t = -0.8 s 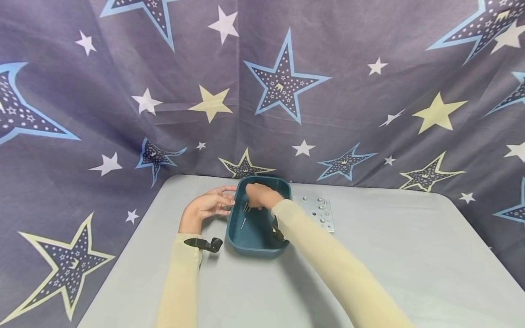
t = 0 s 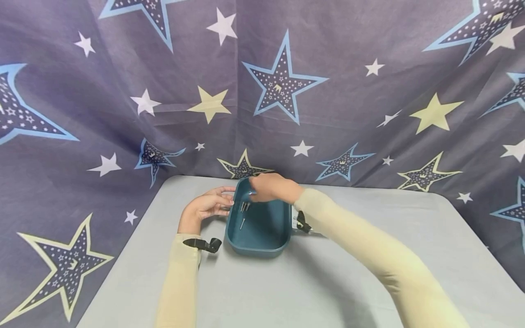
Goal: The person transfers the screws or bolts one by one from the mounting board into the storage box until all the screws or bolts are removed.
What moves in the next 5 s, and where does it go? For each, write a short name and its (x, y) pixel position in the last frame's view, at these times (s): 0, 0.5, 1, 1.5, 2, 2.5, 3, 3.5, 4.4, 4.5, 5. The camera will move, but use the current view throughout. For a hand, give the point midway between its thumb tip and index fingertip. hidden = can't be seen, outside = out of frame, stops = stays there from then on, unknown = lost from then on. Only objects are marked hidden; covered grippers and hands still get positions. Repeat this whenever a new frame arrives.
right hand: (247, 194) (267, 196) (287, 206) (289, 213) (288, 216) (288, 216) (288, 216) (288, 216) (290, 217) (290, 217) (295, 218)

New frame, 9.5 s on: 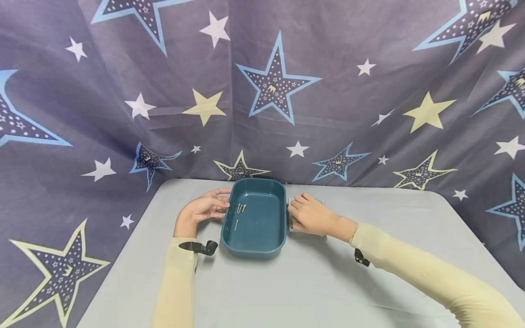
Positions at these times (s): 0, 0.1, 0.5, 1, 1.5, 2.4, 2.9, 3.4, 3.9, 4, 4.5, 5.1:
silver screw: (291, 224) (291, 225) (291, 223) (290, 223) (291, 221) (286, 207) (276, 197) (267, 192) (256, 190) (255, 190) (251, 192) (248, 196)
right hand: (289, 216) (289, 216) (289, 215) (288, 214) (289, 212) (283, 202) (272, 195) (264, 189) (254, 185) (253, 185) (250, 186) (247, 191)

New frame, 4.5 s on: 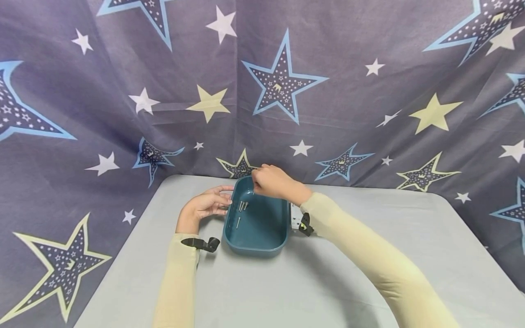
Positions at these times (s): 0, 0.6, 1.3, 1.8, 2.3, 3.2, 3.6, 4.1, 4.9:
silver screw: (253, 191) (251, 195) (250, 206) stops
right hand: (253, 185) (249, 190) (247, 201) (245, 206) stops

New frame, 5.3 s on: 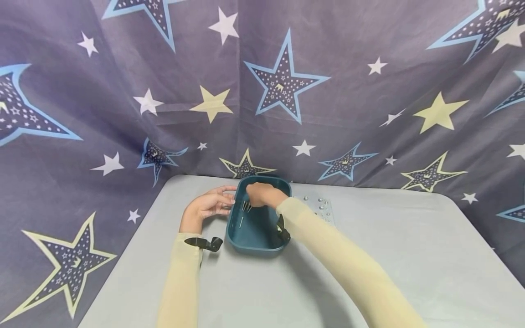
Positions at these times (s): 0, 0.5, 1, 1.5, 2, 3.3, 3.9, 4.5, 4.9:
right hand: (246, 202) (245, 196) (254, 181) (273, 176) (285, 183) (290, 202) stops

